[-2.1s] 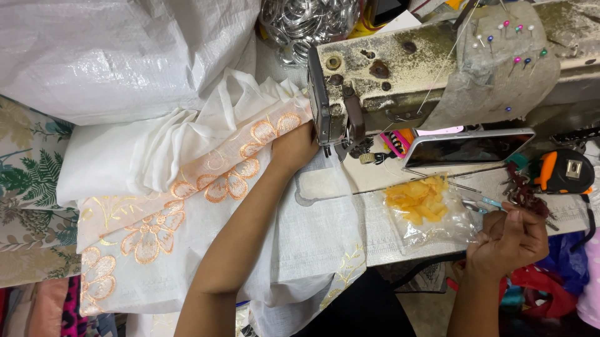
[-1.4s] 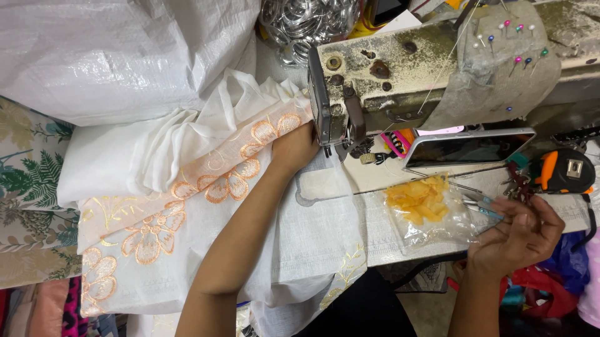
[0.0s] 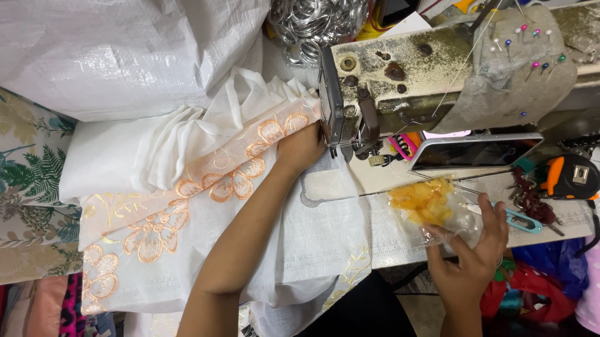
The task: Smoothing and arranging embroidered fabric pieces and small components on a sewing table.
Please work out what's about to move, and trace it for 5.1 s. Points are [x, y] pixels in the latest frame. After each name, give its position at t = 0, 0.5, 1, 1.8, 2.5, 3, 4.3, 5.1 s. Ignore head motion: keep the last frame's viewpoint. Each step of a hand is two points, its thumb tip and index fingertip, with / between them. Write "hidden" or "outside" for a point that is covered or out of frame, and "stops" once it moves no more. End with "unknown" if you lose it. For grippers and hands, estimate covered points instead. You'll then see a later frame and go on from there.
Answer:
small round yellow chip: hidden [473, 256] [500, 208] [503, 209] [503, 209] [500, 208] [501, 207] [497, 248]
right hand: [433, 233]/[433, 232] [480, 264]/[482, 269] [502, 219]/[508, 226] [504, 221]/[509, 227] [503, 221]/[508, 226] [501, 220]/[507, 227] [502, 217]/[507, 224] [493, 249]/[493, 260]

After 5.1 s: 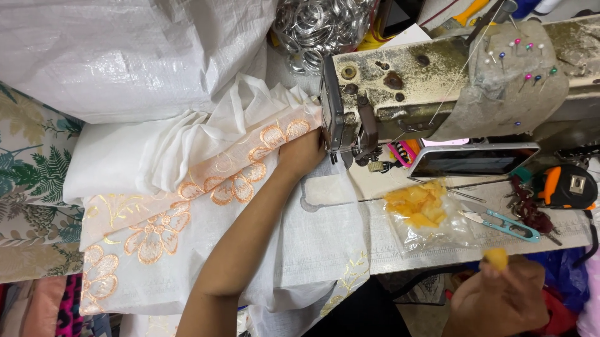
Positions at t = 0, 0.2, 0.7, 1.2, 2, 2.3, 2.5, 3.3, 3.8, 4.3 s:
small round yellow chip: [496, 257] [451, 322] hidden hidden hidden hidden hidden hidden hidden hidden
large flat yellow chip: hidden hidden hidden hidden hidden hidden hidden hidden [446, 254] [529, 263]
right hand: [492, 258]/[492, 269] [437, 324]/[463, 320] unknown

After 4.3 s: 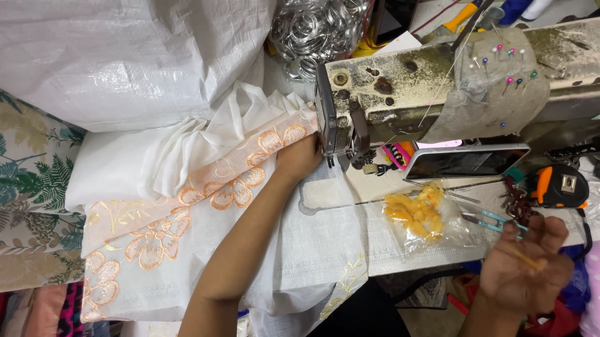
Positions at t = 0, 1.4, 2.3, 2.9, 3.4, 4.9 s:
large flat yellow chip: [523, 257] [507, 224] [502, 222] [501, 222] [500, 222] [436, 334]
right hand: [535, 267]/[531, 275] [512, 235]/[522, 235] [508, 233]/[518, 233] [505, 233]/[515, 231] [504, 231]/[513, 232] outside

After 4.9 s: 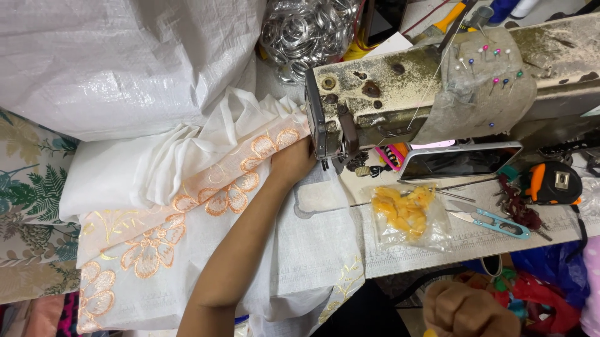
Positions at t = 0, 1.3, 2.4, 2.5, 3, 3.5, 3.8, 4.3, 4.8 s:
clear plastic bag of yellow chips: [409, 218] [409, 218] [409, 218] [409, 218] [408, 212] [397, 210] [390, 212] [396, 208] [404, 213]

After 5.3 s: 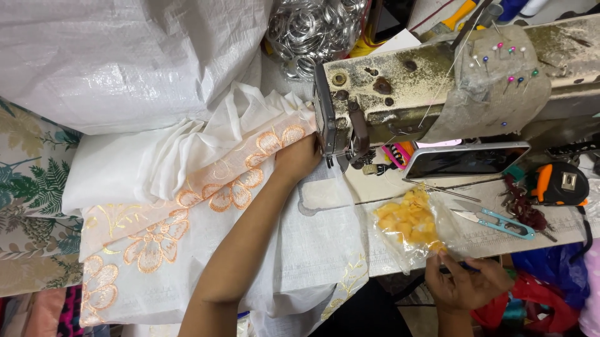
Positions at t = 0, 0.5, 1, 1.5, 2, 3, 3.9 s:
oblong yellow chip: [437, 247] [438, 255] [462, 259] [508, 223] [497, 221] stops
right hand: [443, 249]/[445, 255] [446, 254]/[448, 264] [463, 260]/[476, 274] [506, 224]/[515, 237] [496, 223]/[502, 239] stops

